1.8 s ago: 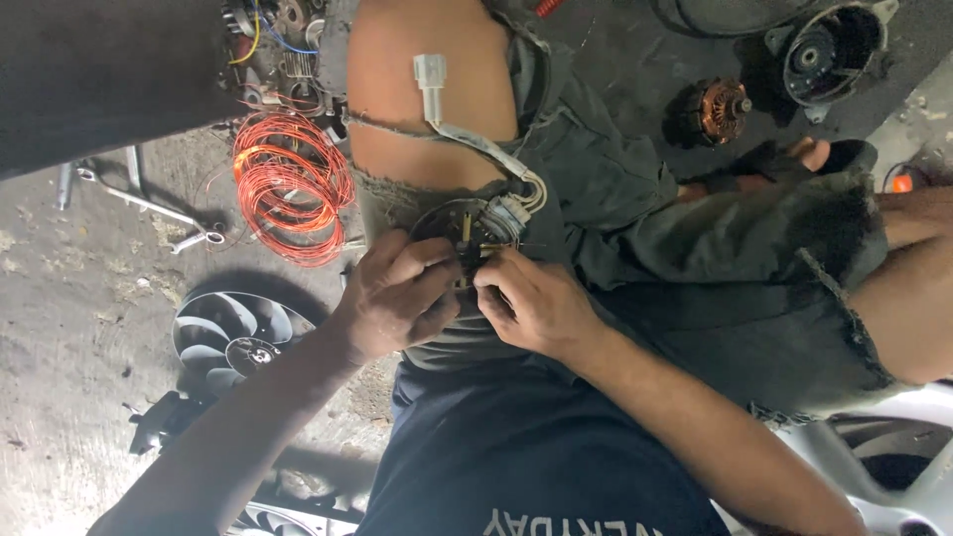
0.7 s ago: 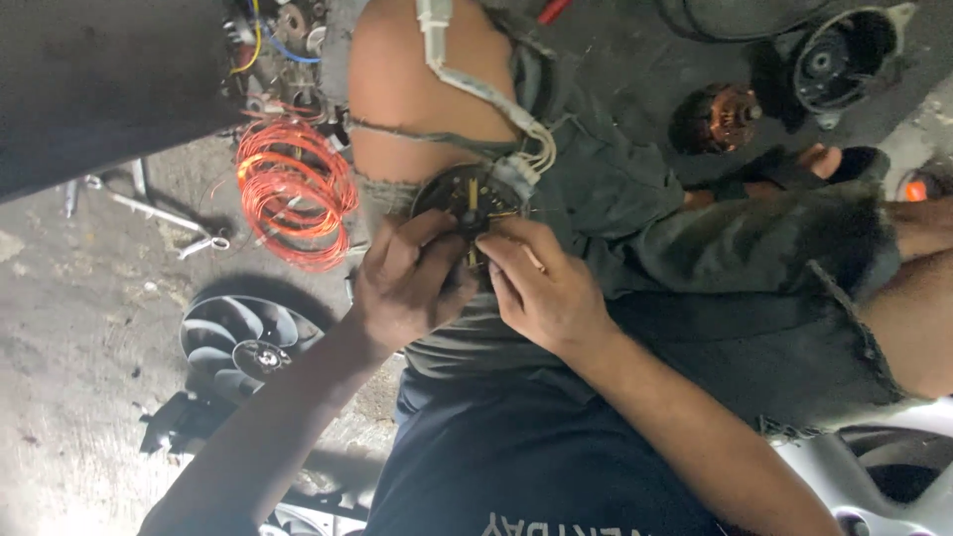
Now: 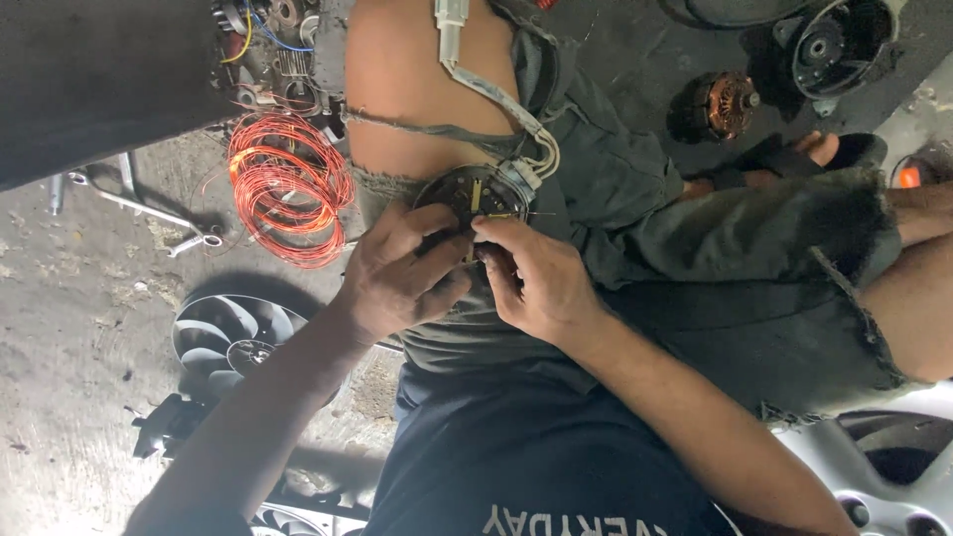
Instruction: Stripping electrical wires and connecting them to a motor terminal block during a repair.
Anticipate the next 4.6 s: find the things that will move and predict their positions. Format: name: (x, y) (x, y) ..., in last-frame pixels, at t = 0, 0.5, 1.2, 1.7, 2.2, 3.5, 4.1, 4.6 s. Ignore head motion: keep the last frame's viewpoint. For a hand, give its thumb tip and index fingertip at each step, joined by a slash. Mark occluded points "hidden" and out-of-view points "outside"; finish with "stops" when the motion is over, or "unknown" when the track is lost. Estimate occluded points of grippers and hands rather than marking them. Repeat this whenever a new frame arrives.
right hand: (487, 247)/(467, 224) (489, 246)/(467, 230) (486, 253)/(463, 239) (481, 250)/(473, 235) (483, 248)/(475, 254) (473, 243)/(489, 240) (471, 246)/(490, 242) (468, 247)/(478, 248)

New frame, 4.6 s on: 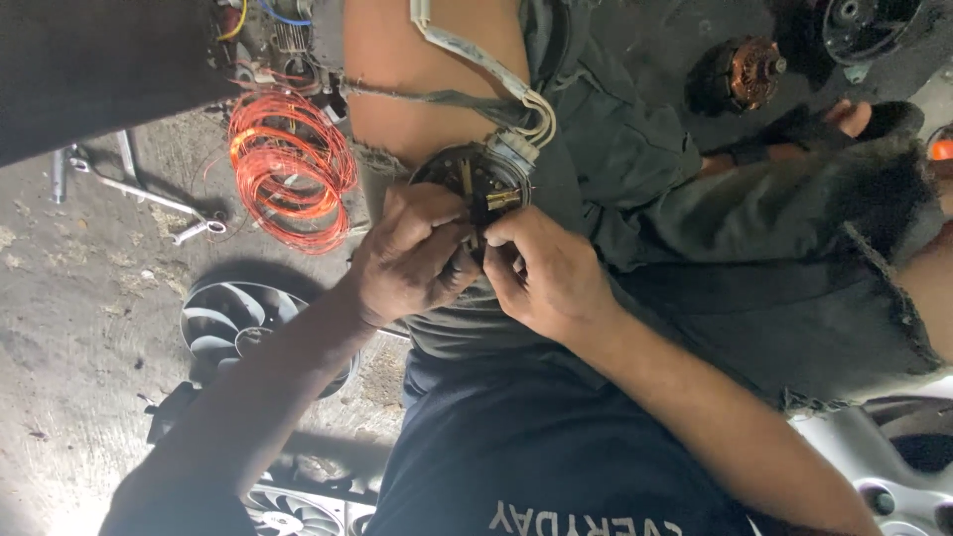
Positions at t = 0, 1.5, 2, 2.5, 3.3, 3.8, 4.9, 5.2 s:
left hand: (463, 237)/(465, 236) (461, 233)/(461, 229) (467, 238)/(465, 225) (460, 241)/(471, 242) (464, 245)/(466, 252) stops
right hand: (476, 239)/(486, 240) (484, 237)/(459, 191) (490, 233)/(458, 186) (480, 235)/(455, 209) (525, 292)/(524, 256) (588, 344)/(600, 264) (566, 276)/(559, 277) (539, 266)/(524, 284)

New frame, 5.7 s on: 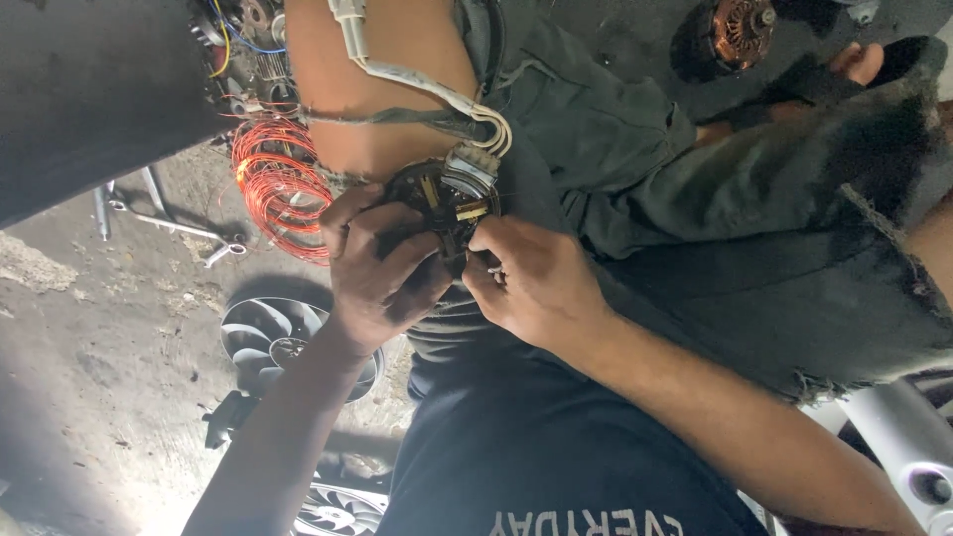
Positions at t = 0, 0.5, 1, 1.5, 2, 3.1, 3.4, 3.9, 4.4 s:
left hand: (451, 253)/(441, 249) (446, 249)/(445, 249) (439, 247)/(442, 250) (444, 248)/(442, 249) (441, 256)/(431, 252) (428, 244)/(422, 236) (423, 246)/(418, 212) (429, 246)/(428, 213) (427, 244)/(424, 222)
right hand: (465, 249)/(476, 256) (459, 250)/(477, 249) (451, 255)/(474, 247) (452, 255)/(473, 247) (462, 265)/(462, 252) (465, 255)/(467, 258) (466, 254)/(467, 231) (456, 259)/(447, 205) (445, 257)/(424, 204)

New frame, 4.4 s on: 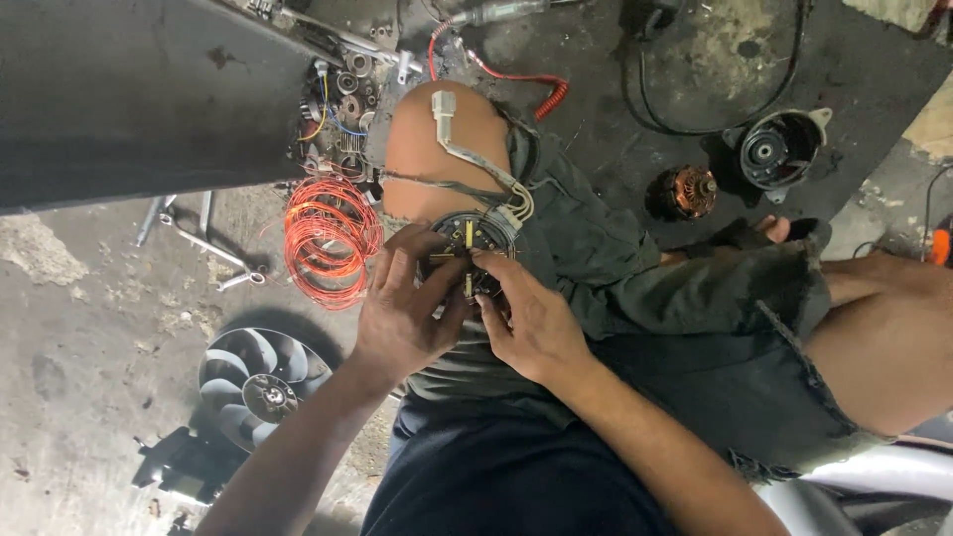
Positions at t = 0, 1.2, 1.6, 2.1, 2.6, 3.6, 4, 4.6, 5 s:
left hand: (461, 281)/(466, 263) (449, 263)/(462, 259) (451, 268)/(451, 268) (452, 270)/(456, 268) (459, 281)/(461, 272) (451, 275)/(458, 274) stops
right hand: (476, 295)/(470, 249) (474, 307)/(468, 271) (467, 307)/(466, 283) (465, 300)/(469, 278) (465, 301)/(470, 278) (464, 299)/(472, 286) (462, 299)/(471, 285) stops

